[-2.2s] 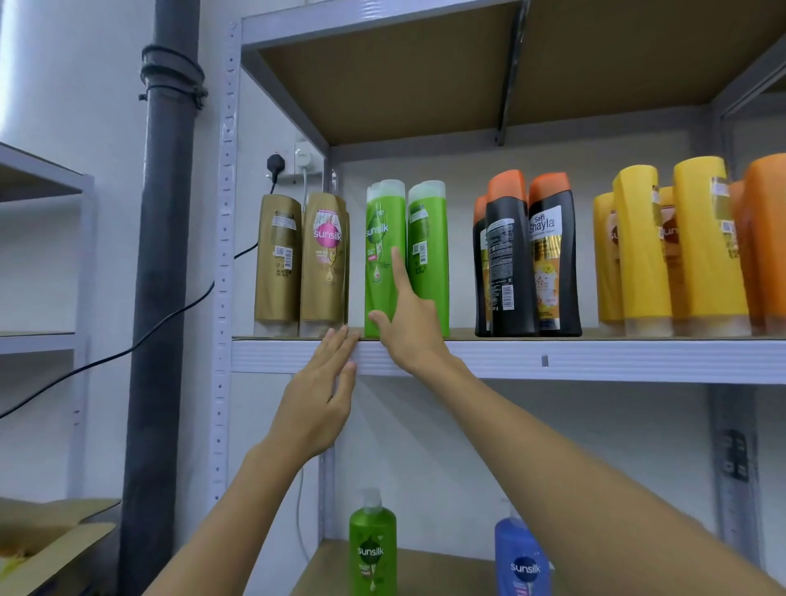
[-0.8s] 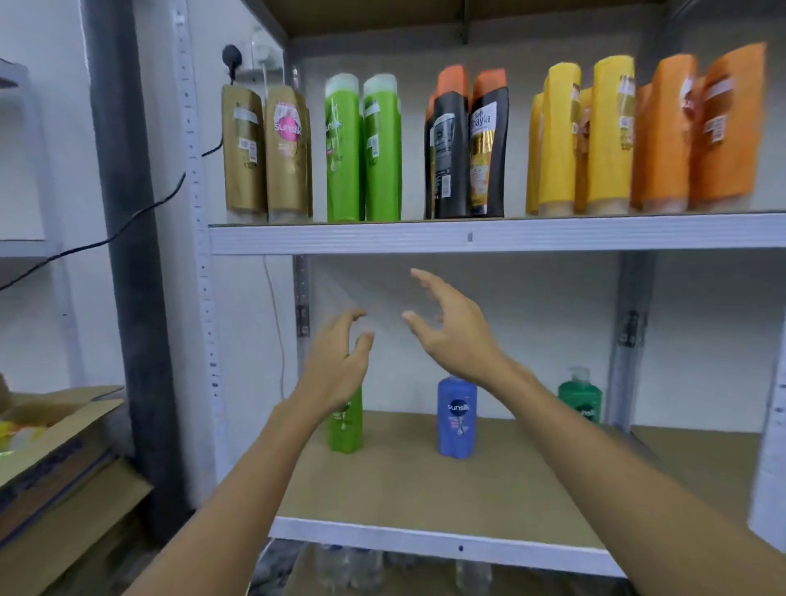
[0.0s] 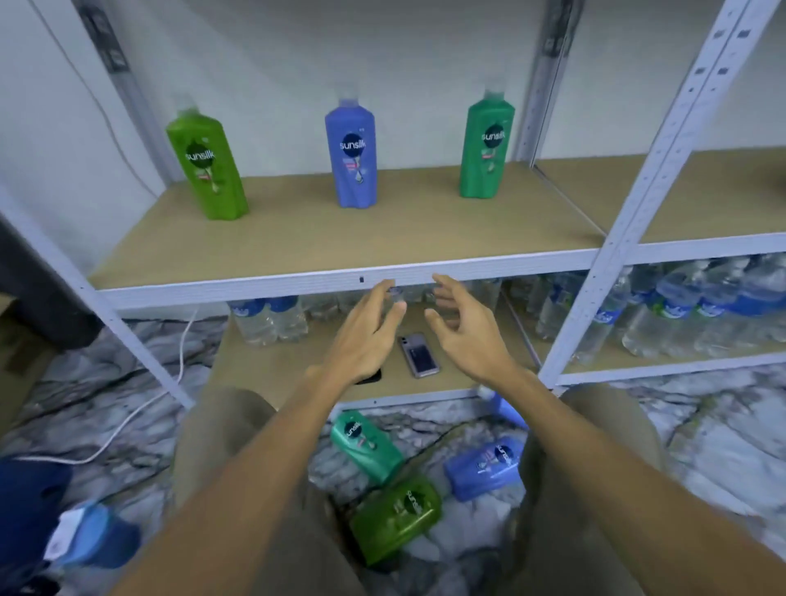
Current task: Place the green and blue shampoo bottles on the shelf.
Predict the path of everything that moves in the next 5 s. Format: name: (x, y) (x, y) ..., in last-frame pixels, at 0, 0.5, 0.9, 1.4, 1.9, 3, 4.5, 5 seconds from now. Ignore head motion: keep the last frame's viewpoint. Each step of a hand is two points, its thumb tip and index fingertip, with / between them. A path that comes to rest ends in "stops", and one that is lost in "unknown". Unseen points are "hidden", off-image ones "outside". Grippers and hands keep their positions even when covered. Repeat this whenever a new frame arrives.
lime green Sunsilk pump bottle: (395, 519) (395, 519) (395, 519) (400, 518) (406, 524) (427, 525) (435, 493) (417, 400)
blue Sunsilk pump bottle: (486, 468) (486, 468) (486, 468) (487, 463) (494, 473) (480, 522) (487, 498) (480, 410)
left hand: (404, 299)/(395, 282) (408, 412)/(398, 397) (418, 497)/(411, 477) (416, 519)/(419, 492) (418, 517)/(420, 490) (436, 531)/(419, 466) (449, 488)/(425, 441) (426, 404)/(417, 351)
right hand: (427, 312)/(434, 277) (432, 420)/(440, 391) (456, 457)/(472, 437) (473, 454)/(502, 449) (473, 475)/(502, 454) (470, 524)/(509, 488) (475, 484)/(486, 456) (471, 401)/(484, 366)

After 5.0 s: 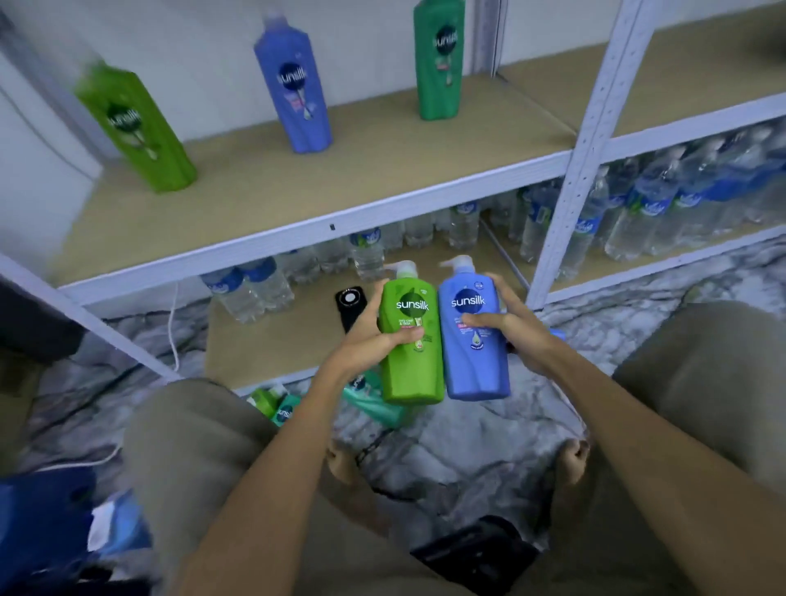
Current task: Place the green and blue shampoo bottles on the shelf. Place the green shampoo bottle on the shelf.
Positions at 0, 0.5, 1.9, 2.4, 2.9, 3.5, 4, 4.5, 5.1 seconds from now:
lime green Sunsilk pump bottle: (410, 337) (354, 245) (269, 129) (269, 130) (269, 130) (208, 140) (145, 147) stops
blue Sunsilk pump bottle: (473, 333) (436, 221) (332, 121) (333, 121) (325, 115) stops
left hand: (419, 338)/(402, 288) (380, 236)/(331, 162) (287, 142)/(230, 79) (288, 153)/(240, 86) (290, 157)/(235, 85) (234, 168)/(153, 91) (169, 175)/(78, 105) (185, 219)/(100, 169) (227, 313)/(203, 288)
right hand: (463, 326)/(470, 290) (424, 209)/(437, 133) (335, 134)/(337, 57) (337, 136)/(339, 59) (324, 133)/(332, 54) (258, 160)/(242, 109) (232, 236)/(214, 209) (235, 237)/(224, 210) (267, 299)/(260, 260)

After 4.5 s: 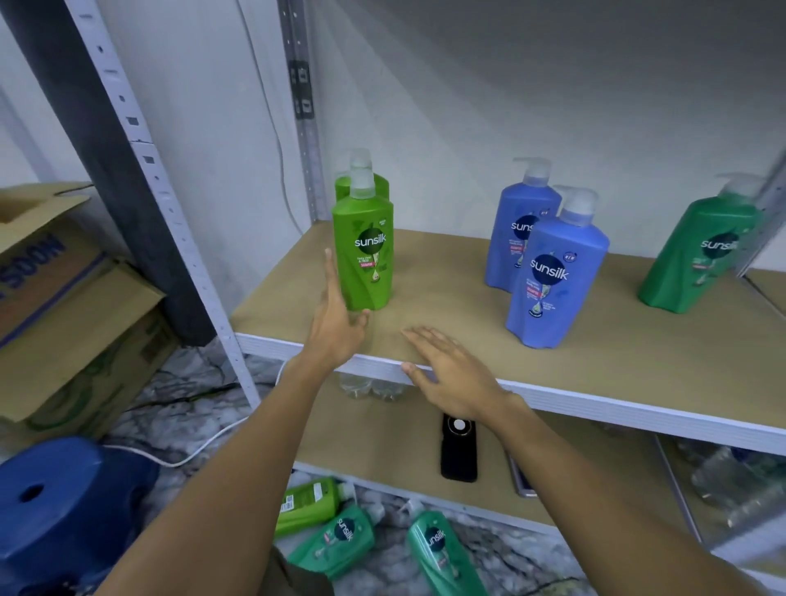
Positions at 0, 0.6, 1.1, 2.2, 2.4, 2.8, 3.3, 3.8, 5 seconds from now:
lime green Sunsilk pump bottle: (303, 505) (303, 505) (303, 505) (297, 503) (304, 516) (326, 552) (324, 585) outside (445, 541)
teal green Sunsilk pump bottle: (333, 544) (333, 544) (333, 544) (333, 563) (339, 568) outside outside outside (521, 514)
left hand: (365, 317)/(325, 254) (367, 447)/(354, 402) (317, 520)/(313, 483) (305, 513)/(310, 484) (308, 523)/(311, 492) (333, 554)/(316, 513) (336, 592)/(316, 531) outside/(328, 554) (468, 561)/(431, 434)
right hand: (406, 360)/(405, 325) (418, 463)/(424, 405) (367, 552)/(383, 489) (324, 539)/(367, 507) (326, 542)/(367, 503) (351, 592)/(380, 526) outside/(369, 539) outside/(378, 552) (552, 539)/(555, 444)

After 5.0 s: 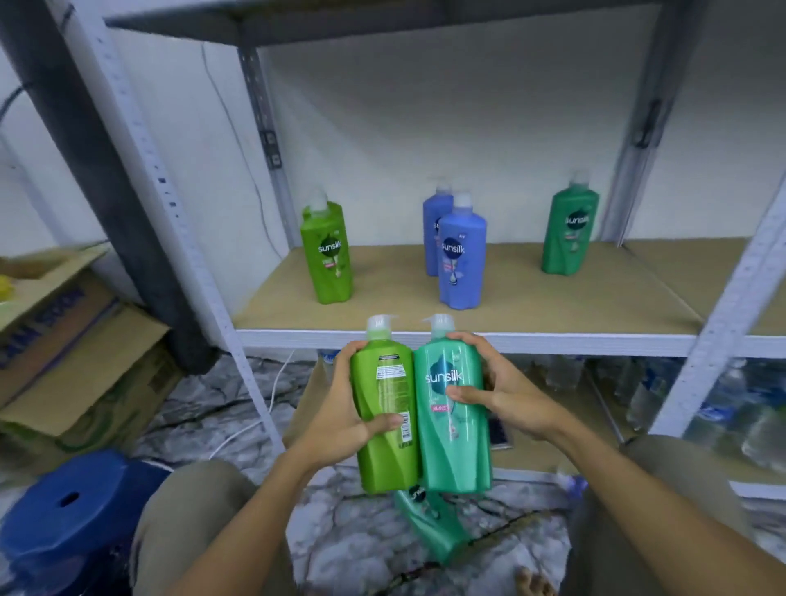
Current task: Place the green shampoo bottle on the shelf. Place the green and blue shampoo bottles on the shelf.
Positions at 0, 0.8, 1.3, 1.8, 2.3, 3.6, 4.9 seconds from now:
lime green Sunsilk pump bottle: (386, 413) (387, 298) (354, 274) (340, 269) stops
teal green Sunsilk pump bottle: (451, 414) (445, 286) (408, 261) (405, 262) (434, 269) (588, 246) (589, 251)
left hand: (399, 419)/(370, 348) (403, 312)/(375, 251) (371, 284)/(336, 237) (354, 277)/(337, 233) (404, 309)/(402, 272) (541, 325)/(544, 304) (486, 429)/(480, 400)
right hand: (446, 393)/(445, 341) (444, 280)/(448, 238) (403, 271)/(409, 228) (398, 287)/(408, 229) (432, 291)/(439, 235) (570, 268)/(613, 215) (567, 414)/(575, 380)

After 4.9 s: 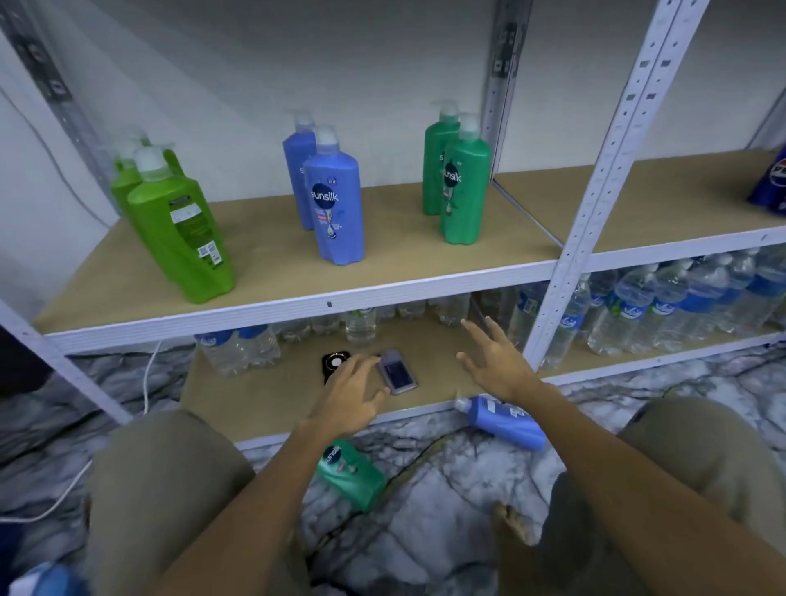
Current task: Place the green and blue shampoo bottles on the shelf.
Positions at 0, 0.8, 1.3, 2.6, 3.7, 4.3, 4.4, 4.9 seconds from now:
teal green Sunsilk pump bottle: (351, 473) (351, 473) (344, 473) (380, 499) (394, 511) (388, 515) (386, 511) (368, 464)
blue Sunsilk pump bottle: (506, 420) (506, 420) (506, 420) (467, 449) (432, 485) (432, 502) (431, 497) (422, 461)
left hand: (387, 386)/(378, 357) (377, 466)/(353, 446) (374, 455)/(347, 438) (380, 480)/(363, 447) (403, 501)/(381, 457) (396, 502)/(381, 462) (396, 497)/(381, 457) (380, 456)/(368, 410)
right hand: (459, 354)/(464, 319) (455, 444)/(468, 411) (468, 433)/(483, 399) (456, 466)/(446, 430) (424, 492)/(434, 450) (424, 492)/(435, 461) (423, 486)/(434, 457) (416, 444)/(423, 415)

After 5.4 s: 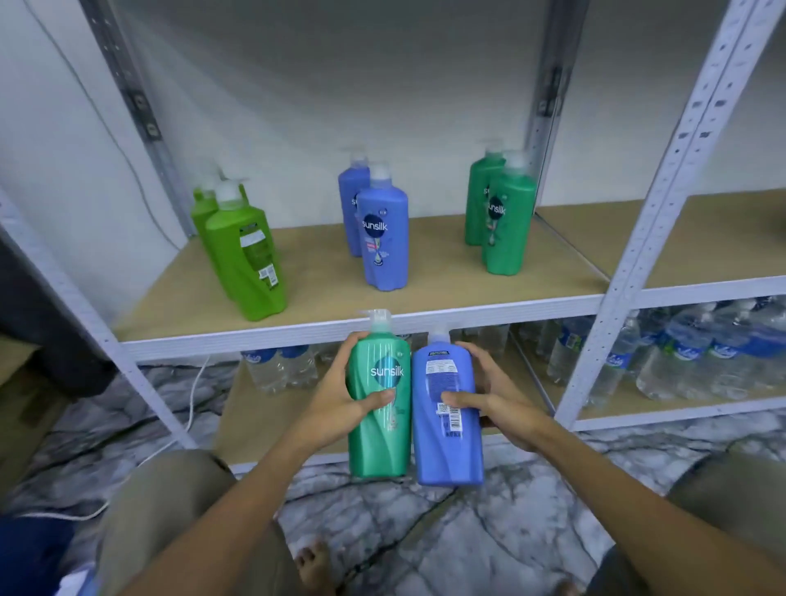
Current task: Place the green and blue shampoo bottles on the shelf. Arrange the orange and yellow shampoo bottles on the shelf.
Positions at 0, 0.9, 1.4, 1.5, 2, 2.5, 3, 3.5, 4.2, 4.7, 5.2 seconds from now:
teal green Sunsilk pump bottle: (379, 404) (328, 277) (333, 280) (337, 283) (393, 290) (457, 271) (479, 255) (481, 254) (477, 247) stops
blue Sunsilk pump bottle: (446, 412) (379, 248) (371, 246) (370, 246) (377, 239) (377, 239) (377, 239) (377, 239) (377, 239) (377, 239) hidden
left hand: (395, 395)/(376, 337) (338, 261)/(299, 212) (342, 269)/(306, 218) (348, 269)/(308, 219) (406, 278)/(373, 233) (481, 255)/(453, 204) (499, 246)/(466, 196) (498, 247)/(468, 197) (520, 185)/(520, 160) outside outside
right hand: (444, 402)/(452, 350) (369, 260)/(390, 205) (363, 258)/(384, 203) (365, 255)/(384, 201) (435, 236)/(440, 202) (513, 264)/(537, 221) (524, 289)/(539, 260) (523, 286)/(537, 263) (570, 175)/(595, 128) outside outside

